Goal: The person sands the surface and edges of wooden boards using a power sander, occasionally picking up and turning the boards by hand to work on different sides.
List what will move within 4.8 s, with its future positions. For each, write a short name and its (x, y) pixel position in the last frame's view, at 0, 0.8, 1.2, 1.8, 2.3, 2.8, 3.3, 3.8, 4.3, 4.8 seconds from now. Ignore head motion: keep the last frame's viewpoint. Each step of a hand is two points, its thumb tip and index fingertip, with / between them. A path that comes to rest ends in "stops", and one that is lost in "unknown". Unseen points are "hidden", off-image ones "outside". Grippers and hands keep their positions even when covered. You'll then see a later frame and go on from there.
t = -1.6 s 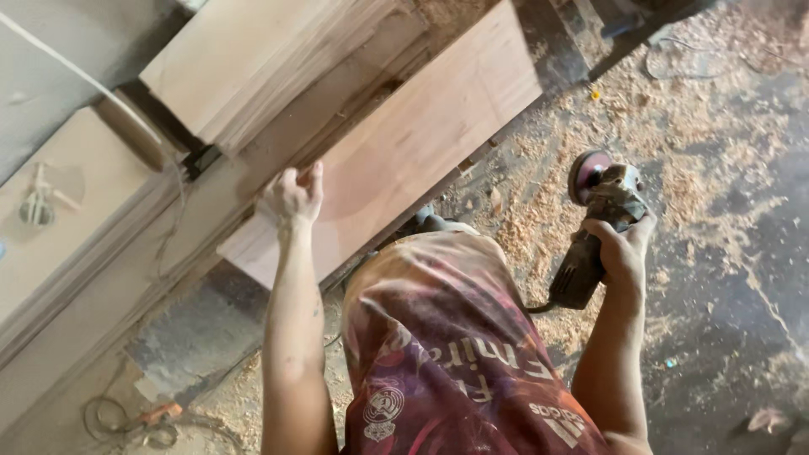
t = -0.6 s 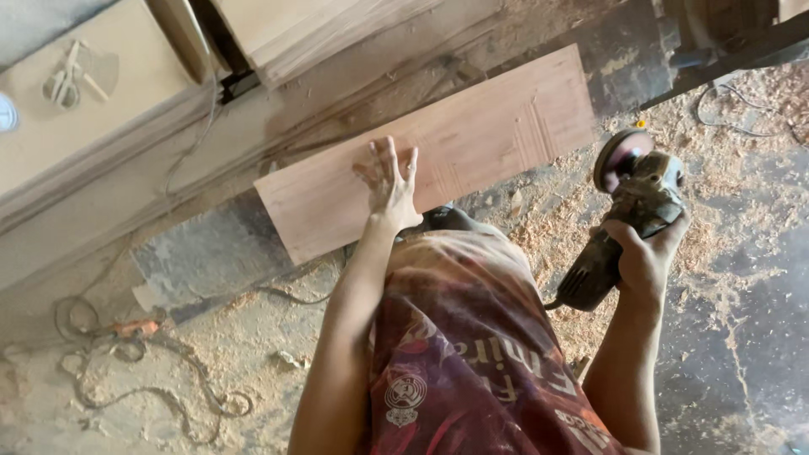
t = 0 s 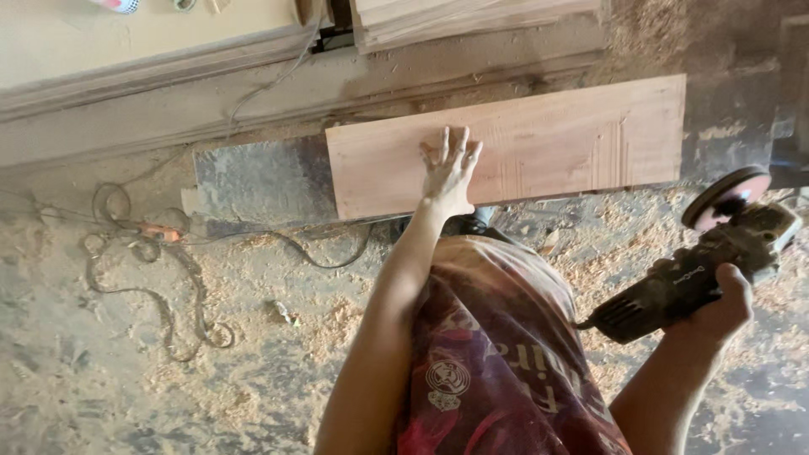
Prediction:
light wooden board: (506, 149) (498, 190) stops
power sander with maroon disc: (708, 259) (416, 185) (352, 199) (422, 203) (507, 205) (482, 199) (353, 200) (373, 205) (478, 210) (524, 205)
left hand: (468, 212)/(477, 142) (448, 246)/(398, 188) (394, 245)/(354, 204) (456, 259)/(423, 208) (526, 264)/(497, 211) (494, 256)/(471, 209) (391, 251)/(361, 204) (408, 260)/(378, 211) (495, 269)/(467, 219) (530, 268)/(508, 214)
right hand: (724, 269)/(713, 241) (408, 186)/(409, 170) (334, 196)/(342, 189) (408, 199)/(415, 193) (500, 192)/(499, 188) (480, 187)/(478, 183) (329, 195)/(341, 191) (352, 199)/(362, 196) (467, 198)/(469, 198) (516, 195)/(512, 193)

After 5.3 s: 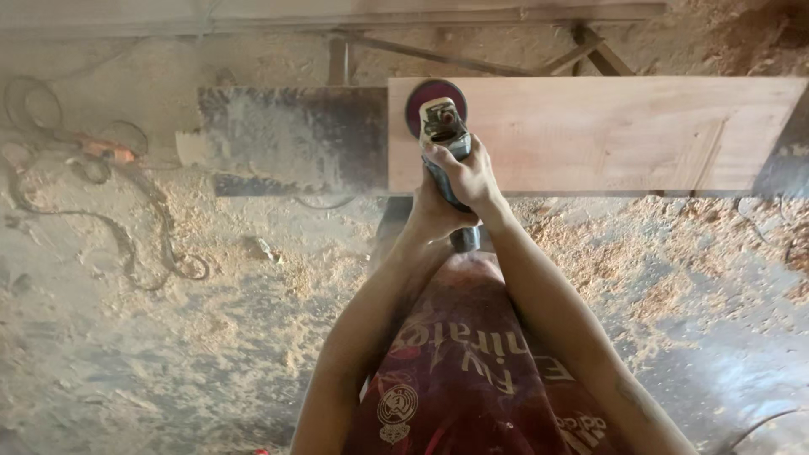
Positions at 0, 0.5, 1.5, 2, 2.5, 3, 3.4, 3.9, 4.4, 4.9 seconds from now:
power sander with maroon disc: (446, 152) (457, 169) (639, 173) (499, 172) (400, 175) (470, 185) (555, 194) (615, 194) (444, 208) (433, 235)
left hand: (480, 219)/(455, 158) (493, 234)/(463, 174) (629, 243)/(609, 176) (517, 243)/(487, 180) (446, 238)/(412, 184) (499, 249)/(464, 187) (569, 261)/(538, 194) (599, 262)/(578, 197) (481, 271)/(451, 217) (478, 291)/(446, 239)
right hand: (432, 148)/(437, 142) (443, 167)/(456, 157) (644, 162)/(634, 156) (492, 170)/(490, 160) (387, 182)/(406, 166) (457, 184)/(463, 168) (550, 189)/(548, 179) (619, 184)/(608, 177) (433, 217)/(450, 195) (420, 245)/(442, 215)

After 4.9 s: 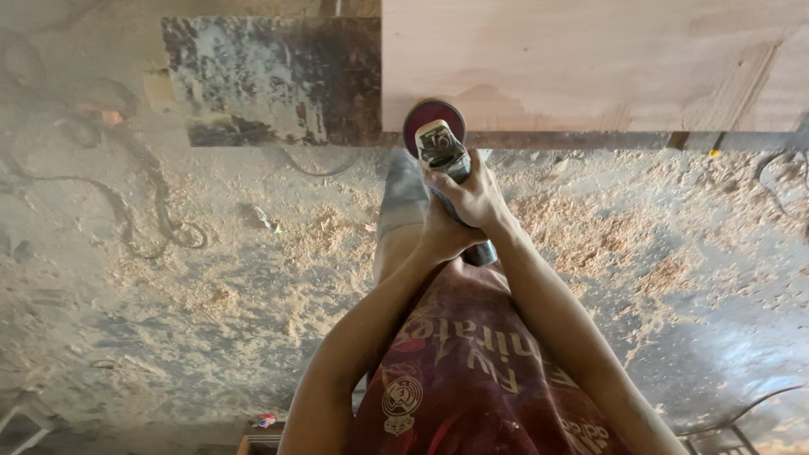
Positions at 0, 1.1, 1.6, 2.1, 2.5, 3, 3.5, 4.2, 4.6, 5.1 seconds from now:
light wooden board: (600, 61) (600, 61) (600, 61) (600, 61) (600, 61) (616, 6) (582, 33) (474, 60) (456, 80) (456, 80)
power sander with maroon disc: (446, 169) (623, 147) (483, 148) (531, 154) (618, 129) (762, 179) (717, 199) (640, 180) (540, 112) (535, 88)
left hand: (494, 228)/(460, 174) (611, 220)/(611, 153) (511, 217)/(490, 158) (554, 226)/(534, 167) (628, 204)/(610, 139) outside outside (481, 11)/outside (517, 192)/(497, 115) (553, 168)/(522, 105)
right hand: (433, 178)/(455, 151) (625, 143)/(617, 136) (473, 155)/(490, 141) (525, 155)/(544, 125) (618, 129)/(623, 116) (793, 174)/(764, 163) (747, 192)/(718, 184) (665, 172)/(647, 157) (546, 104)/(541, 94) (531, 72)/(530, 64)

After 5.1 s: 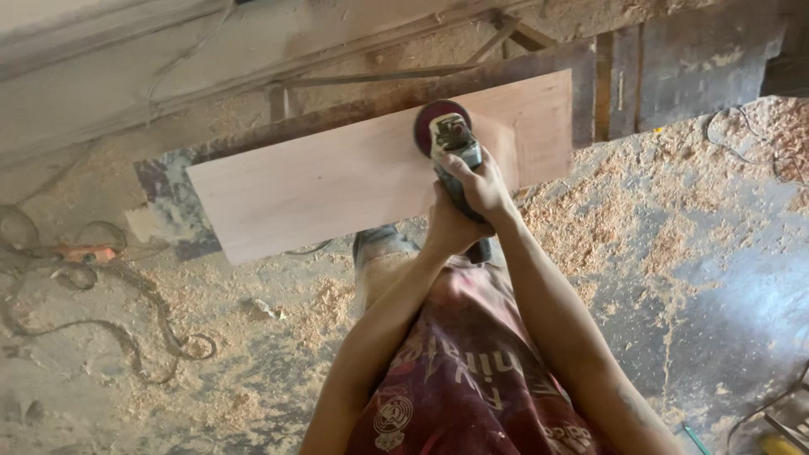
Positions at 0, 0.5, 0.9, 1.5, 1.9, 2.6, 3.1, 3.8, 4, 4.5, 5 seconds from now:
power sander with maroon disc: (458, 167) (538, 138) (571, 119) (413, 158) (518, 135) (500, 169) (496, 190) (572, 171) (516, 169) (544, 171) (547, 173)
left hand: (499, 225)/(455, 180) (566, 203)/(522, 156) (575, 190)/(538, 141) (468, 203)/(427, 159) (550, 192)/(506, 151) (534, 225)/(500, 172) (537, 243)/(505, 196) (572, 231)/(546, 177) (535, 233)/(512, 187) (575, 229)/(541, 179) (562, 235)/(534, 184)
right hand: (447, 161)/(447, 150) (538, 122)/(529, 117) (574, 106)/(561, 105) (406, 152)/(424, 141) (512, 121)/(513, 121) (496, 168)/(504, 159) (491, 189)/(503, 184) (574, 157)/(561, 156) (519, 168)/(520, 163) (541, 164)/(545, 160) (549, 167)/(546, 162)

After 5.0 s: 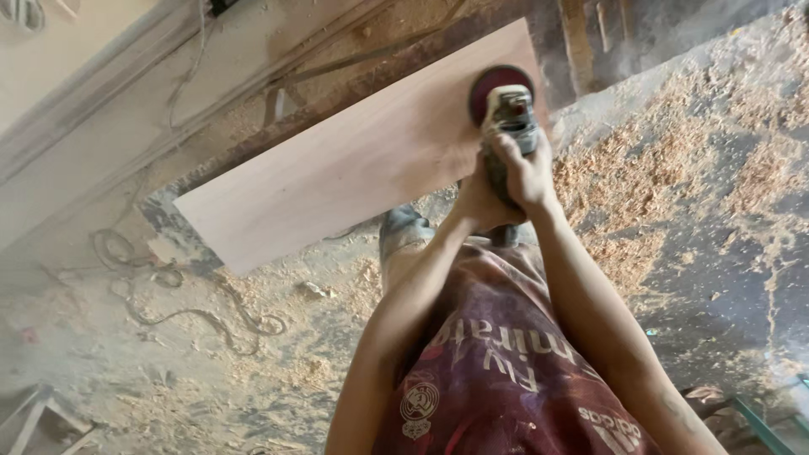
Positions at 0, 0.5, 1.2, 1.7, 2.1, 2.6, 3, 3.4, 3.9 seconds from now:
power sander with maroon disc: (508, 142) (390, 187) (506, 151) (538, 153) (430, 189) (478, 181) (518, 161) (575, 148) (430, 199)
left hand: (528, 216)/(499, 152) (454, 243)/(425, 194) (541, 214)/(501, 153) (545, 219)/(522, 155) (479, 231)/(455, 193) (522, 231)/(491, 184) (552, 218)/(519, 166) (573, 224)/(543, 157) (465, 221)/(466, 211)
right hand: (502, 139)/(507, 127) (382, 197)/(409, 168) (495, 147)/(505, 134) (538, 143)/(534, 134) (425, 202)/(444, 169) (470, 191)/(486, 164) (515, 165)/(531, 140) (577, 143)/(574, 134) (433, 210)/(448, 181)

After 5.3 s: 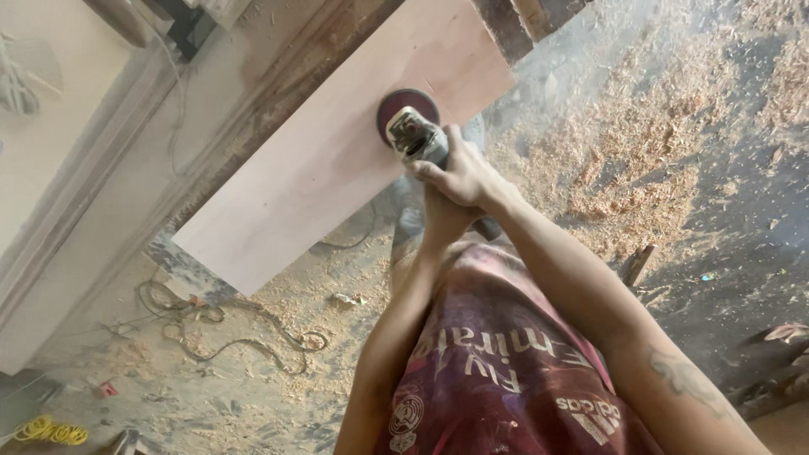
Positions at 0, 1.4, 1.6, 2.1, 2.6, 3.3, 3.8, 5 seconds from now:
power sander with maroon disc: (426, 152) (504, 117) (428, 170) (472, 168) (436, 174) (479, 162) (495, 167) (401, 193)
left hand: (495, 195)/(460, 153) (535, 186)/(502, 124) (469, 196)/(464, 170) (518, 218)/(490, 169) (484, 215)/(471, 179) (524, 215)/(497, 166) (521, 229)/(500, 175) (458, 239)/(429, 192)
right hand: (421, 167)/(441, 135) (493, 118)/(507, 98) (427, 184)/(447, 157) (463, 177)/(484, 149) (429, 186)/(451, 157) (471, 173)/(490, 142) (489, 175)/(500, 153) (393, 208)/(416, 175)

